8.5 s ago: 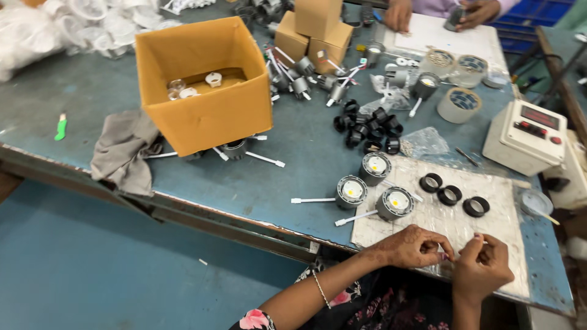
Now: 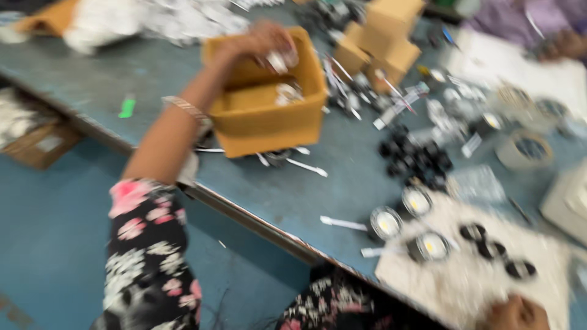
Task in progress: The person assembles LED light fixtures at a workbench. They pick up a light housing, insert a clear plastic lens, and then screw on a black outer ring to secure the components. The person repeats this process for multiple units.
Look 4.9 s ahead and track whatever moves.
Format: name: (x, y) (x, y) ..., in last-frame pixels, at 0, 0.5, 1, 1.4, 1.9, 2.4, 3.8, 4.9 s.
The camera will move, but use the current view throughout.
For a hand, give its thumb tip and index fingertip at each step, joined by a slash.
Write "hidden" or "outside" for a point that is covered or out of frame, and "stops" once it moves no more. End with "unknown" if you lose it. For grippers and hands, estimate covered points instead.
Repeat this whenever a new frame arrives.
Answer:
grey LED light housing with white lead: (428, 248) (428, 248) (428, 248) (428, 248) (428, 248) (429, 256) (431, 288) (431, 298)
clear plastic lens: hidden hidden hidden (357, 184) (441, 280) (469, 279) (447, 287) (446, 297)
clear plastic lens: (288, 58) (390, 195) (377, 183) (395, 185) stops
white plastic lens holder: (276, 63) (376, 204) (380, 194) (384, 187) stops
left hand: (298, 48)/(300, 52) (384, 190)/(381, 187) (375, 180)/(376, 171) (352, 191)/(362, 176) (427, 289)/(429, 263) (429, 277)/(421, 232) (428, 313)/(419, 272) (435, 329)/(418, 284)

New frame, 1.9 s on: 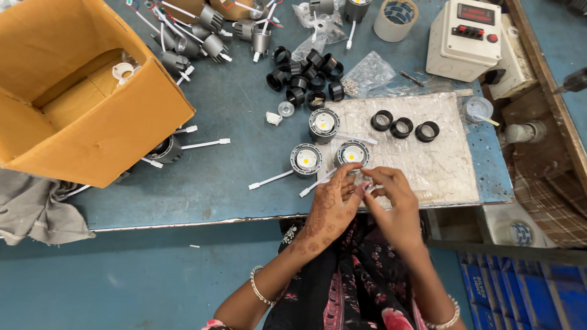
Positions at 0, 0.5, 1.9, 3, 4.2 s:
grey LED light housing with white lead: (352, 156) (355, 157) (365, 184) (368, 192) (368, 193)
clear plastic lens: (361, 180) (387, 162) (368, 181) (372, 188) (370, 191)
left hand: (364, 186)/(357, 162) (365, 172)/(342, 138) (375, 202)/(355, 174) (385, 211)/(359, 183) (368, 193)/(359, 181)
right hand: (364, 194)/(363, 171) (377, 175)/(382, 152) (371, 195)/(362, 172) (373, 200)/(374, 181) (375, 193)/(374, 182)

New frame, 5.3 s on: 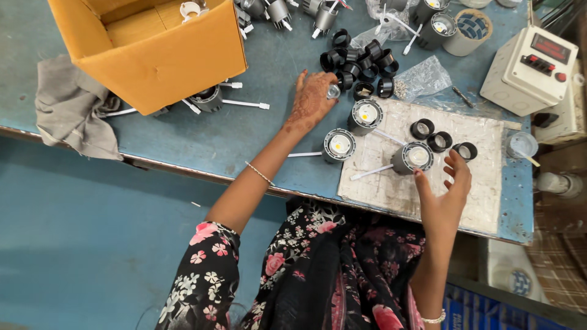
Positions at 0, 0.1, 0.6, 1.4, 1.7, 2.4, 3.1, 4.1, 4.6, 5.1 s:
grey LED light housing with white lead: (338, 146) (338, 146) (338, 146) (377, 190) (380, 191) (377, 197) (378, 201) (374, 205) (361, 183) (311, 116)
clear plastic lens: (333, 91) (329, 83) (350, 181) (395, 189) (387, 193) (382, 198) (381, 203) (375, 205) (363, 182) (312, 112)
white plastic lens holder: (324, 100) (324, 100) (324, 100) (324, 100) (324, 100) (324, 100) (324, 100) (324, 100) (324, 100) (278, 80)
left hand: (338, 98)/(337, 77) (341, 95)/(338, 75) (351, 193)/(352, 155) (376, 211)/(369, 173) (379, 217)/(372, 178) (373, 223)/(369, 185) (375, 206)/(374, 191) (370, 214)/(367, 194) (321, 116)/(313, 87) (280, 86)/(270, 78)
right hand: (417, 173)/(452, 153) (425, 176)/(452, 158) (351, 190)/(356, 166) (390, 203)/(401, 181) (378, 204)/(393, 188) (372, 211)/(387, 198) (383, 213)/(388, 199) (378, 213)/(381, 204) (339, 196)/(365, 171) (316, 131)/(340, 103)

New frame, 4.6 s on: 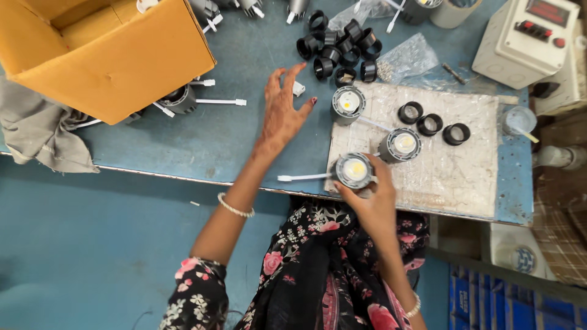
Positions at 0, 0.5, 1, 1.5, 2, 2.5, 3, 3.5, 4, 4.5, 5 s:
grey LED light housing with white lead: (353, 171) (295, 105) stops
grey LED light housing with white lead: (348, 105) (348, 105) (342, 117) (340, 116) (345, 113) (345, 111) (346, 111) (344, 112) stops
clear plastic lens: (355, 170) (295, 101) stops
white plastic lens holder: (298, 89) (256, 70) (287, 71) (304, 78) stops
left hand: (311, 103)/(300, 73) (265, 75)/(254, 67) (300, 76)/(288, 71) outside (185, 30)/(188, 13) (163, 23)/outside (167, 41)/(175, 23) (142, 34)/(141, 20) (135, 33)/(141, 24) (140, 46)/(146, 34) (142, 59)/(148, 44)
right hand: (335, 185)/(360, 156) (306, 119)/(329, 87) (341, 123)/(354, 98) (344, 125)/(357, 96) (339, 126)/(354, 97) (334, 128)/(349, 97) (335, 129)/(349, 98) (333, 130)/(347, 98) stops

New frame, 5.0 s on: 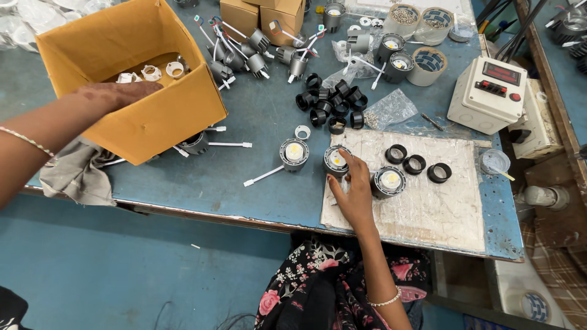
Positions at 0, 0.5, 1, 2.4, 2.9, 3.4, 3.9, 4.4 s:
grey LED light housing with white lead: (337, 160) (336, 162) (338, 163) (335, 158) (337, 160) (345, 160) (339, 189) (382, 233)
clear plastic lens: hidden hidden hidden (139, 56) (303, 193) (393, 210) (393, 198) (450, 208)
left hand: (166, 116)/(171, 103) (168, 115)/(174, 102) (174, 108)/(172, 98) (136, 46)/(128, 12) (284, 188)/(301, 153) (358, 174)/(339, 136) (359, 203)/(336, 166) (392, 259)/(390, 215)
right hand: (329, 177)/(342, 149) (329, 178)/(341, 151) (330, 180)/(342, 152) (328, 173)/(339, 147) (326, 206)/(329, 177) (399, 213)/(392, 207) (394, 197)/(392, 193) (448, 212)/(455, 212)

